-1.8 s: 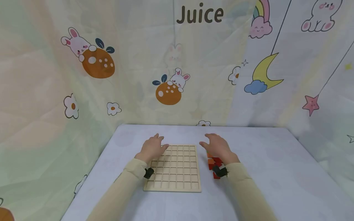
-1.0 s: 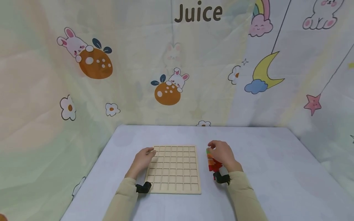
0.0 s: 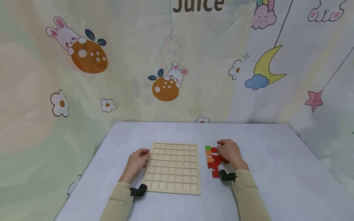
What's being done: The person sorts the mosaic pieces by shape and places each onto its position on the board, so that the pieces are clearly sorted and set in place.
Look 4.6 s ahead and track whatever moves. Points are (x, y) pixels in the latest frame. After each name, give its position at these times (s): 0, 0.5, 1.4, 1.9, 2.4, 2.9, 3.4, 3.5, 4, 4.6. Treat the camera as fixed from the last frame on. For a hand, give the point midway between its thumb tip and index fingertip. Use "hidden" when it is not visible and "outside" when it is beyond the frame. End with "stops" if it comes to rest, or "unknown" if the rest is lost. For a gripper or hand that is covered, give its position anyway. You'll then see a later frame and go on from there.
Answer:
red square tile: (214, 150) (214, 150) (212, 146) (202, 146) (196, 150) stops
left hand: (151, 153) (150, 159) (151, 153) (155, 154) (157, 155) (156, 159) (156, 162) stops
right hand: (219, 146) (217, 150) (214, 147) (204, 147) (196, 151) stops

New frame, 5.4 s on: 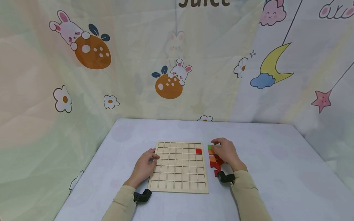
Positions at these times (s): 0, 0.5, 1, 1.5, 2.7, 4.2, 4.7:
green square tile: (210, 147) (210, 147) (210, 147) (211, 147) (216, 148) (199, 149) (195, 151)
right hand: (214, 145) (215, 147) (214, 147) (214, 147) (218, 150) (201, 150) (195, 152)

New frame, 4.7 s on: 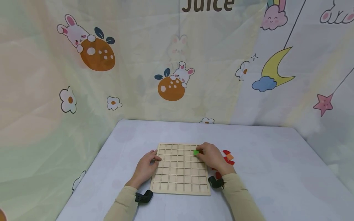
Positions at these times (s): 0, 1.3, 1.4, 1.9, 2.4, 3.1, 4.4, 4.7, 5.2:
right hand: (197, 154) (195, 154) (195, 154) (195, 154) (195, 155) (196, 153) (215, 153) stops

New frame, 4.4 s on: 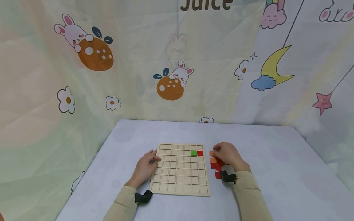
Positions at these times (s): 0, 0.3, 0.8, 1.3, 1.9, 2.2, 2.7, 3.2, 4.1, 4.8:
orange square tile: (212, 153) (212, 153) (212, 151) (210, 149) (205, 150) (202, 150) (199, 151) (197, 151) (189, 153) (187, 153)
right hand: (214, 153) (214, 153) (214, 152) (212, 150) (206, 150) (203, 151) (200, 151) (198, 152) (190, 153) (187, 153)

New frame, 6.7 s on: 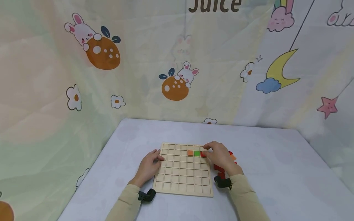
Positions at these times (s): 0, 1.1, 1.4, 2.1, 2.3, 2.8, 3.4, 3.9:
right hand: (204, 151) (222, 154) (227, 158) (233, 158) stops

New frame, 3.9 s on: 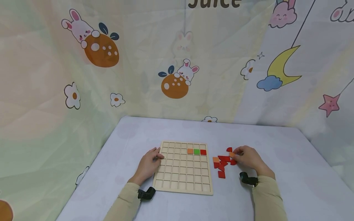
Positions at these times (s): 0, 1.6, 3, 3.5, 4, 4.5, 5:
orange square tile: (232, 155) (220, 147) (201, 152) (199, 152) (196, 152) (194, 149) (190, 147)
right hand: (236, 157) (223, 150) (203, 154) (201, 154) (198, 153) (196, 151) (191, 148)

